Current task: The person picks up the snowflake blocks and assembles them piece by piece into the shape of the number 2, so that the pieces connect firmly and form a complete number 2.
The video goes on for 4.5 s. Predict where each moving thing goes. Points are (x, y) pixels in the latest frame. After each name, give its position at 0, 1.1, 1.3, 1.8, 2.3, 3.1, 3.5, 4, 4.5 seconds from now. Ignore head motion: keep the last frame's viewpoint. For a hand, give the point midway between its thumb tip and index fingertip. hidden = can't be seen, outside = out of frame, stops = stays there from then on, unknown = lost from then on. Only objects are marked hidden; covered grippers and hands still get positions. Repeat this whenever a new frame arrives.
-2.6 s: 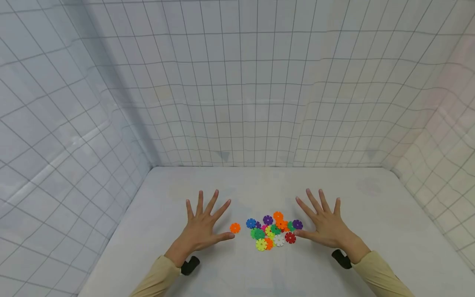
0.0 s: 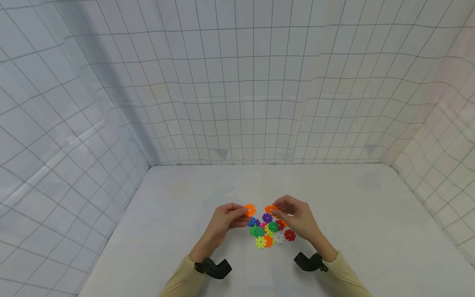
deep orange snowflake block: (271, 210) (265, 209) (265, 210) (264, 214) (263, 213) (255, 203) (254, 203) (253, 205) (254, 209)
yellow snowflake block: (260, 243) (260, 243) (260, 243) (260, 243) (260, 243) (260, 243) (261, 240) (261, 235) (266, 214)
left hand: (240, 210) (243, 208) (246, 211) (245, 218) (245, 216) (238, 203) (239, 203) (239, 204) (243, 210)
right hand: (265, 211) (260, 213) (261, 213) (261, 218) (260, 219) (253, 238) (255, 242) (255, 234) (262, 213)

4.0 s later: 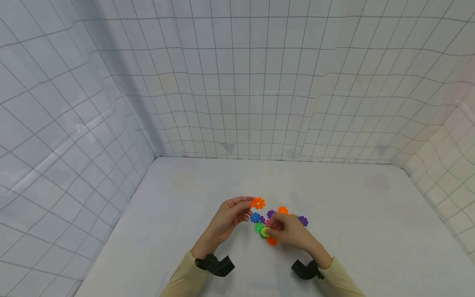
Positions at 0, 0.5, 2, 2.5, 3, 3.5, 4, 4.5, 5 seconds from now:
yellow snowflake block: (266, 233) (273, 212) (274, 212) (268, 205) stops
white snowflake block: (284, 236) (284, 236) (284, 236) (285, 236) (285, 235) (281, 210) (278, 210) stops
left hand: (245, 201) (249, 207) (254, 211) (249, 205) (248, 205) (248, 204) (248, 206) stops
right hand: (260, 232) (268, 211) (270, 209) (276, 234) (276, 235) (276, 212) (274, 214) (274, 216) (272, 219)

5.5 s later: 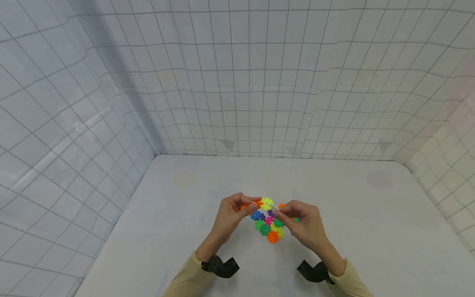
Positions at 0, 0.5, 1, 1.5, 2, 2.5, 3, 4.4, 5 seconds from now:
bright orange snowflake block: (245, 206) (245, 207) (247, 208) (259, 192) (263, 188) (265, 187) (265, 187) (263, 184) (271, 180)
deep orange snowflake block: (258, 204) (258, 207) (260, 209) (268, 195) (273, 191) (275, 190) (276, 190) (272, 190) (277, 189)
yellow snowflake block: (266, 204) (267, 208) (269, 211) (278, 199) (282, 195) (284, 195) (284, 195) (278, 196) (280, 198)
white snowflake block: (274, 210) (274, 217) (276, 220) (283, 207) (286, 205) (288, 204) (291, 203) (280, 207) (278, 208)
dark green snowflake block: (265, 229) (265, 229) (265, 229) (265, 229) (263, 229) (260, 224) (258, 223) (277, 220) (276, 219)
left hand: (248, 206) (248, 208) (251, 209) (250, 202) (265, 230) (256, 223) (252, 223) (266, 220) (266, 221)
right hand: (269, 216) (268, 217) (268, 220) (273, 208) (277, 205) (278, 203) (279, 202) (272, 205) (271, 207)

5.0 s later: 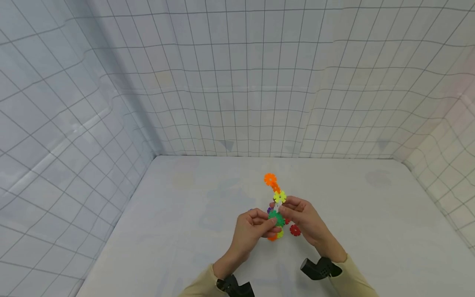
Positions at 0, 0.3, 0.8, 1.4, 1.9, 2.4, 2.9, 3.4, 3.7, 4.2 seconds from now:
bright orange snowflake block: (270, 179) (266, 184) (263, 185) (261, 184) (252, 183) (259, 180) (257, 183) stops
deep orange snowflake block: (276, 188) (272, 192) (270, 193) (269, 190) (261, 189) (268, 183) stops
yellow snowflake block: (280, 197) (278, 200) (276, 200) (274, 197) (268, 194) (275, 187) stops
white snowflake block: (278, 207) (277, 210) (275, 210) (274, 207) (270, 204) (278, 196) (282, 195) stops
dark green snowflake block: (275, 218) (275, 221) (272, 219) (272, 216) (270, 213) (279, 206) (286, 203) (292, 203) (294, 203) (289, 203)
left hand: (266, 220) (267, 224) (265, 223) (263, 219) (260, 216) (254, 210) (251, 223) stops
right hand: (270, 207) (270, 210) (269, 213) (268, 207) (266, 213) (274, 206) (280, 201) stops

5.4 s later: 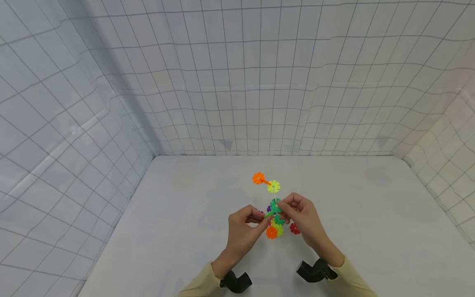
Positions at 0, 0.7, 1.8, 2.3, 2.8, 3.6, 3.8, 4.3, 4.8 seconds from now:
bright orange snowflake block: (258, 178) (257, 180) (255, 183) (243, 195) (237, 193) (251, 179) (252, 179) (250, 183) (250, 184)
deep orange snowflake block: (266, 182) (266, 184) (263, 186) (253, 196) (247, 193) (262, 179) stops
yellow snowflake block: (273, 186) (273, 188) (271, 189) (262, 196) (256, 193) (269, 181) stops
white snowflake block: (275, 196) (274, 198) (275, 199) (268, 205) (263, 202) (276, 188) stops
dark green snowflake block: (275, 205) (274, 208) (276, 208) (273, 212) (269, 209) (282, 195) stops
light green snowflake block: (270, 214) (270, 217) (273, 218) (272, 221) (267, 220) (283, 207) stops
left hand: (260, 219) (261, 221) (265, 223) (261, 214) (255, 211) (246, 209) (243, 210) (247, 213) (246, 217)
right hand: (272, 206) (271, 209) (273, 208) (268, 210) (259, 216) (276, 204) stops

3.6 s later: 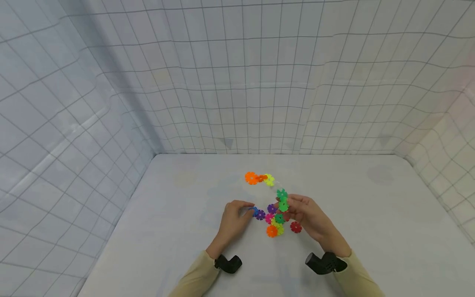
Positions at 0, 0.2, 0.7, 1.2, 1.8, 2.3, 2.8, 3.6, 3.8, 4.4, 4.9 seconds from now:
blue snowflake block: (255, 211) (253, 211) (253, 212) (251, 216) (256, 217) (274, 218) (277, 217) (274, 218) (272, 217) (272, 216) (276, 216)
left hand: (246, 208) (243, 209) (247, 211) (246, 216) (251, 214) (263, 218) stops

